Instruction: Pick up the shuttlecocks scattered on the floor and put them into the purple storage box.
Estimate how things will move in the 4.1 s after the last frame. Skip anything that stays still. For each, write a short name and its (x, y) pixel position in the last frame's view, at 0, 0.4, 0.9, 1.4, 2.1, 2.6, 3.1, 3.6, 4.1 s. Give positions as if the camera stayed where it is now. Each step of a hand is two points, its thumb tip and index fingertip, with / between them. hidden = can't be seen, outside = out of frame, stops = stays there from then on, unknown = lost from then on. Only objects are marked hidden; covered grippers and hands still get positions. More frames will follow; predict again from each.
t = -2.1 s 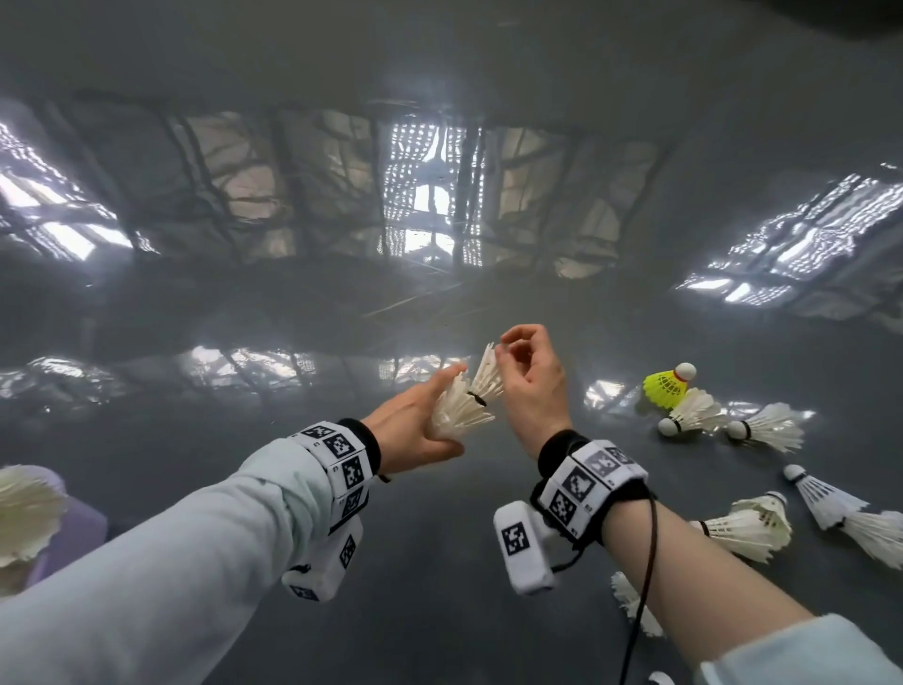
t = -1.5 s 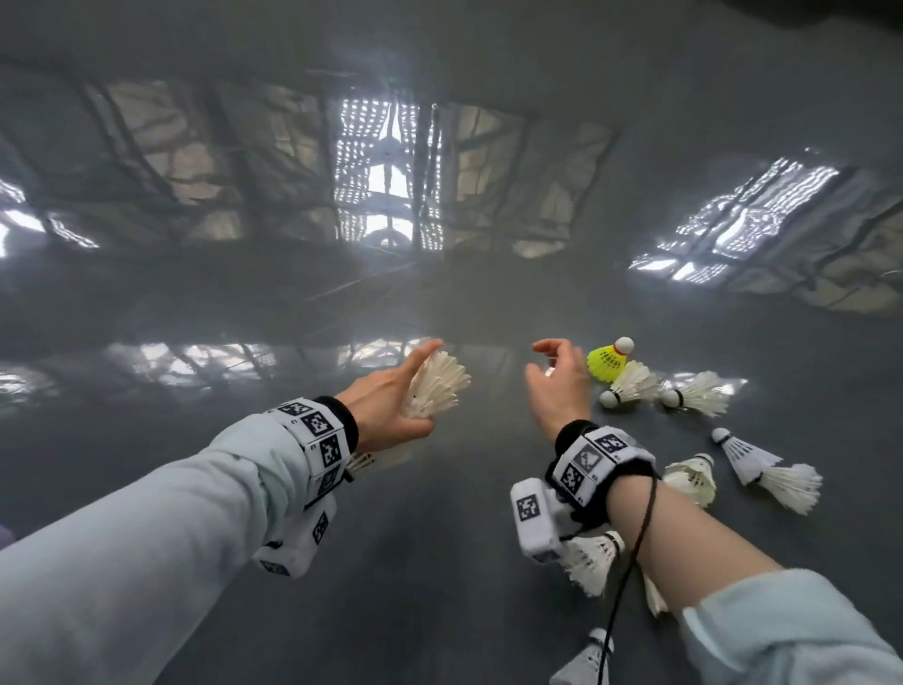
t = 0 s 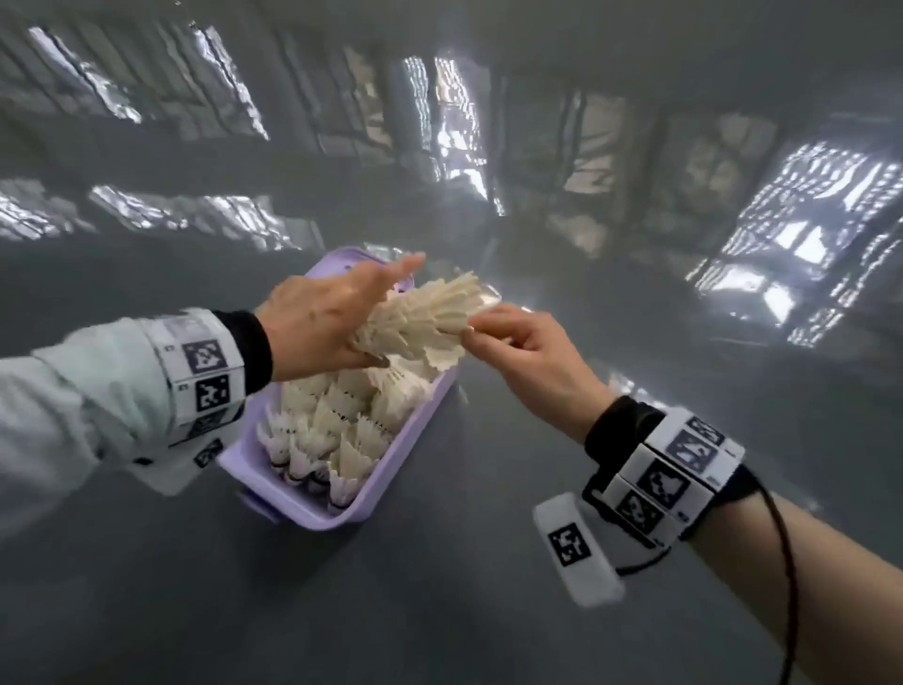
stack of white feather shuttlecocks: (416, 319) (316, 389) (338, 398) (346, 396) (281, 395) hidden hidden hidden hidden
left hand: (390, 365)/(412, 249) (322, 411)/(348, 341) (337, 404)/(364, 368) (313, 415)/(361, 361) (599, 398)/(629, 371) outside outside outside outside
right hand: (461, 333)/(441, 334) (341, 436)/(339, 431) (357, 441)/(382, 456) (374, 445)/(397, 444) (612, 458)/(629, 444) outside outside outside outside

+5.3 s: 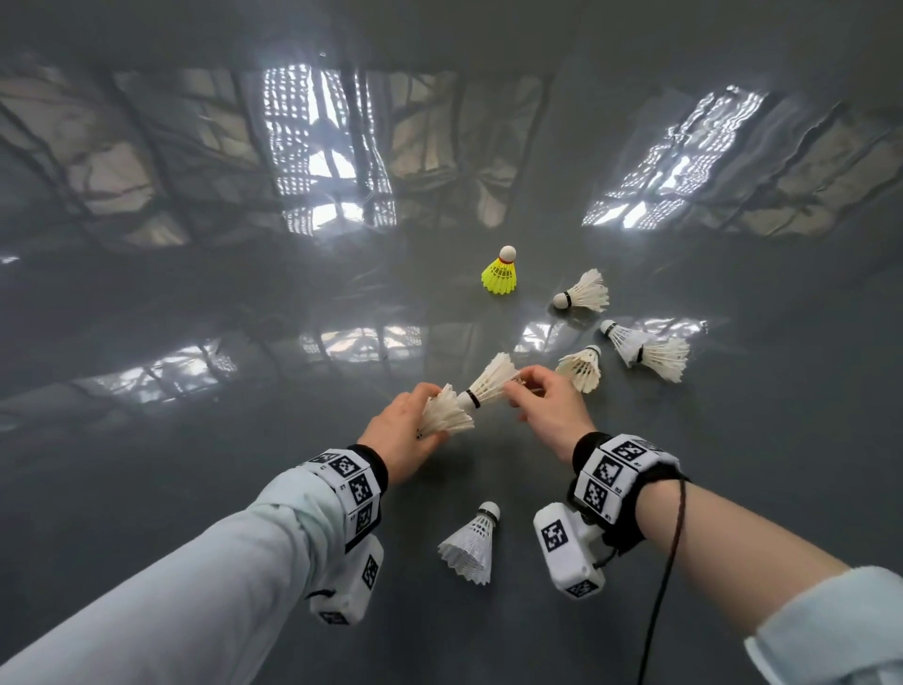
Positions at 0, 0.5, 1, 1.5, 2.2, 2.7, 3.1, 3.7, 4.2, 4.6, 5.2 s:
white feather shuttlecock: (439, 415) (450, 421) (443, 413) (440, 425) (404, 437) (388, 443) (347, 443) outside outside outside outside
white feather shuttlecock: (488, 381) (462, 401) (457, 396) (451, 404) hidden hidden hidden hidden hidden hidden hidden
white feather shuttlecock: (581, 367) (581, 367) (578, 367) (469, 366) (422, 396) (409, 410) hidden hidden hidden hidden hidden
white plastic shuttlecock: (471, 545) (471, 545) (471, 545) (471, 545) (471, 545) (503, 357) (399, 383) outside outside outside outside
left hand: (446, 430)/(441, 390) (462, 442)/(463, 359) (461, 433)/(444, 359) (444, 445)/(443, 372) (421, 454)/(409, 361) (398, 466)/(398, 368) (356, 470)/(359, 364) outside outside outside outside
right hand: (501, 386)/(505, 391) (465, 402)/(463, 408) (586, 402)/(589, 391) (488, 367)/(490, 370) (488, 515)/(459, 498) (477, 378)/(500, 366) (379, 407)/(395, 372) outside outside outside outside

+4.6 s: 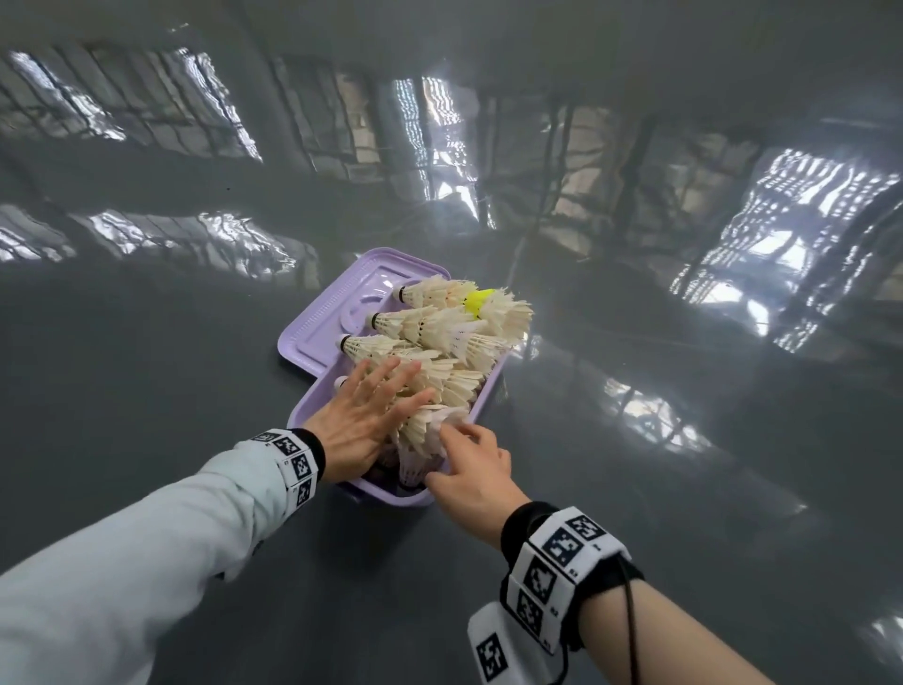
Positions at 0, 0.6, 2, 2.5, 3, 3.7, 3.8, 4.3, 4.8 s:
white feather shuttlecock: (415, 422) (397, 418) hidden hidden hidden hidden hidden hidden (363, 392)
yellow shuttlecock: outside outside outside outside outside outside outside outside (573, 403)
white feather shuttlecock: outside outside outside outside outside outside outside outside (589, 391)
nested pair of white shuttlecocks: hidden hidden outside outside outside outside outside outside (632, 383)
left hand: (378, 445)/(437, 388) (351, 435)/(404, 374) outside outside outside outside outside outside (640, 432)/(624, 364)
right hand: (438, 473)/(435, 456) (475, 461)/(443, 427) outside outside outside outside outside outside (679, 369)/(672, 345)

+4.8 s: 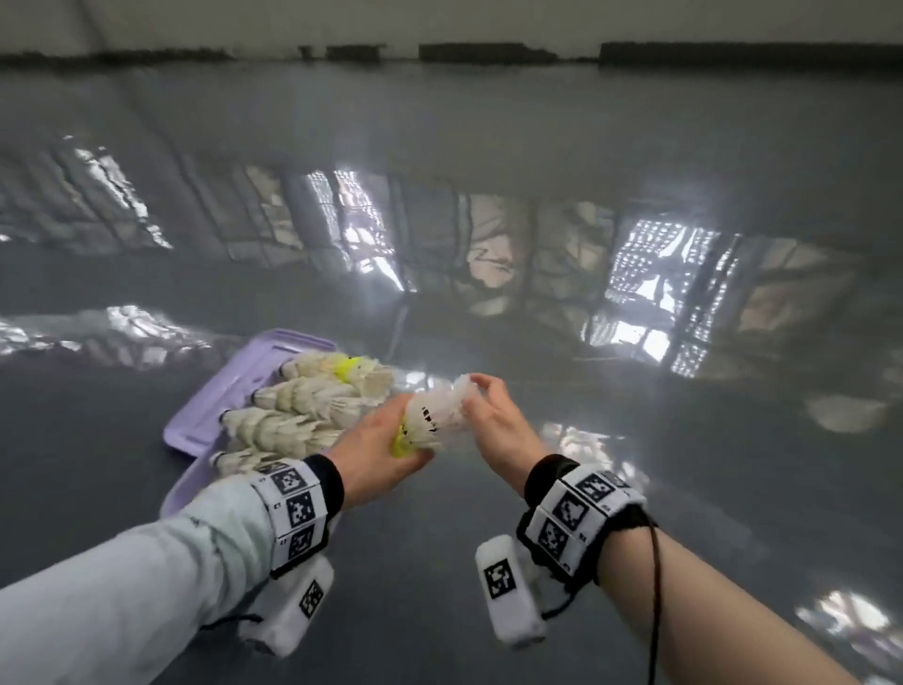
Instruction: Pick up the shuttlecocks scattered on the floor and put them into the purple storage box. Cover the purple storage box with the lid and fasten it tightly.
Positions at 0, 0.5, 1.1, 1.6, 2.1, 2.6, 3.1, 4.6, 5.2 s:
yellow shuttlecock: (405, 435) (198, 489) (218, 492) (227, 496) (217, 504) (217, 504) (217, 504) hidden hidden
white feather shuttlecock: (419, 424) (223, 481) (234, 506) (243, 508) (237, 518) (237, 518) (237, 518) hidden hidden
nested pair of white shuttlecocks: (444, 411) (252, 478) (253, 517) (266, 523) (264, 530) (264, 530) (264, 530) hidden hidden
purple box lid: (240, 393) (240, 393) (240, 393) (240, 393) (240, 393) (243, 396) (182, 314) (294, 449) (297, 446)
left hand: (441, 447)/(431, 396) (203, 510)/(231, 455) (216, 533)/(238, 462) (220, 513)/(234, 455) (185, 425)/(191, 416) (179, 455)/(175, 457) (118, 339)/(99, 318) (207, 574)/(256, 515) (215, 468)/(184, 445)
right hand: (463, 394)/(467, 377) (247, 487)/(261, 483) (235, 501)/(254, 502) (233, 479)/(261, 498) (301, 326)/(293, 332) (371, 313)/(359, 309) (381, 312)/(370, 312) (335, 353)/(341, 338) (319, 351)/(342, 350)

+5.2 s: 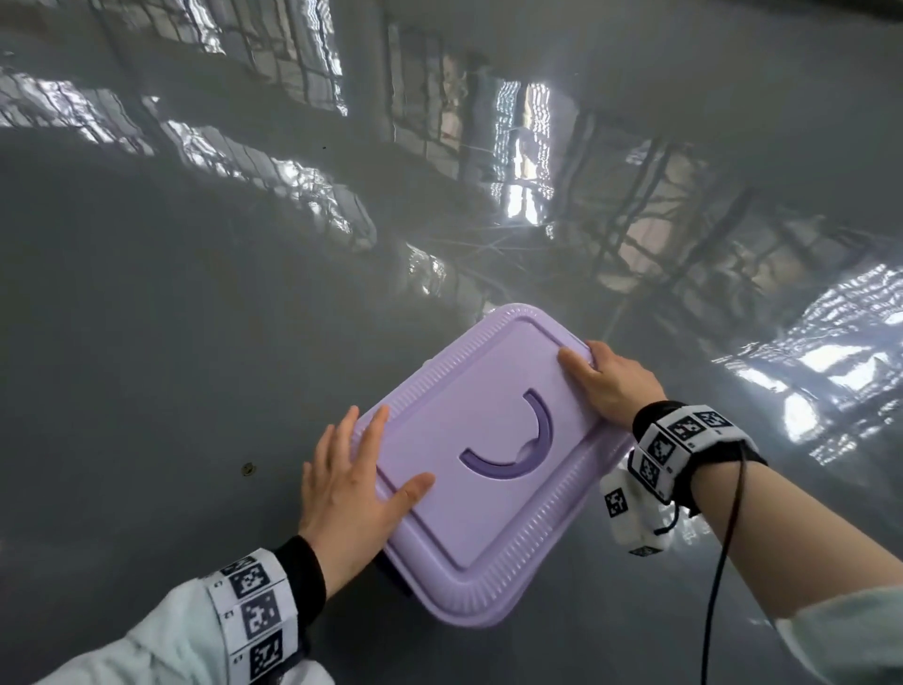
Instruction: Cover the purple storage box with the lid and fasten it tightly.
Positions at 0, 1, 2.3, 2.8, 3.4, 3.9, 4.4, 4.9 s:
purple box lid: (487, 452) (484, 443) (486, 457) (488, 432) (478, 403) stops
purple storage box: (494, 508) (494, 508) (490, 502) (499, 475) (487, 449) (497, 447) (494, 446) (489, 449)
left hand: (430, 484)/(382, 406) (409, 420)/(390, 384) (417, 436)/(383, 374) (397, 416)/(372, 437) (373, 376)/(374, 394) (380, 379)/(370, 394) (375, 377)/(362, 391) (378, 374)/(353, 335)
right hand: (565, 352)/(579, 354) (553, 347)/(572, 368) (547, 355)/(569, 385) (578, 362)/(596, 395) (573, 366)/(600, 383) (572, 365)/(588, 400) stops

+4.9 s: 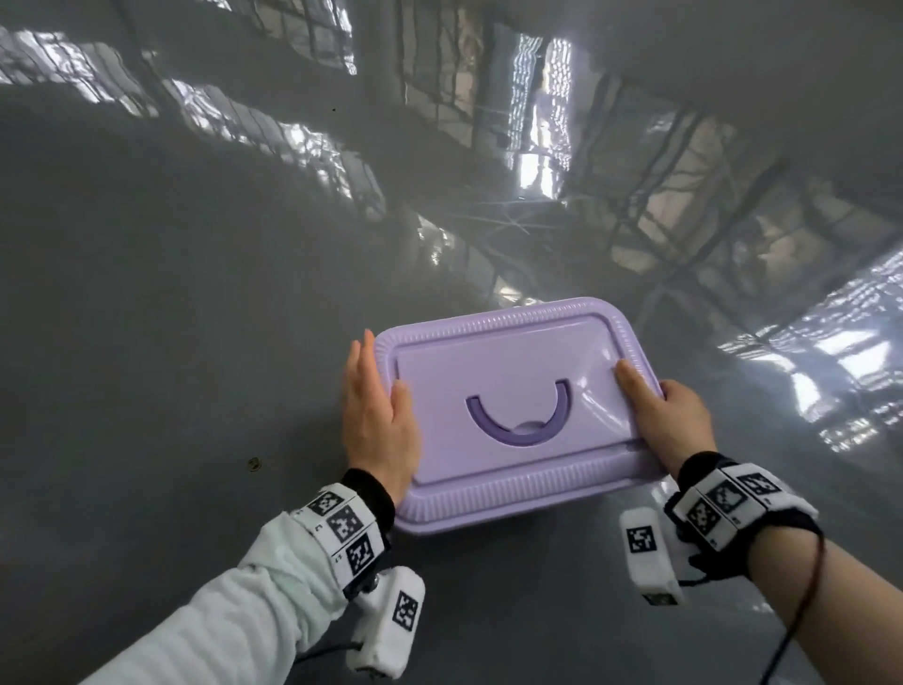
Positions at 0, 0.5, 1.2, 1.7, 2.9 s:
purple box lid: (515, 410) (502, 414) (530, 422) (539, 428) (524, 426)
left hand: (395, 373)/(367, 327) (509, 467)/(496, 393) (642, 465)/(646, 340) (645, 472)/(643, 345) (641, 470)/(635, 343)
right hand: (621, 363)/(630, 405) (632, 358)/(627, 393) (657, 371)/(617, 399) (654, 376)/(603, 401) (646, 382)/(639, 382)

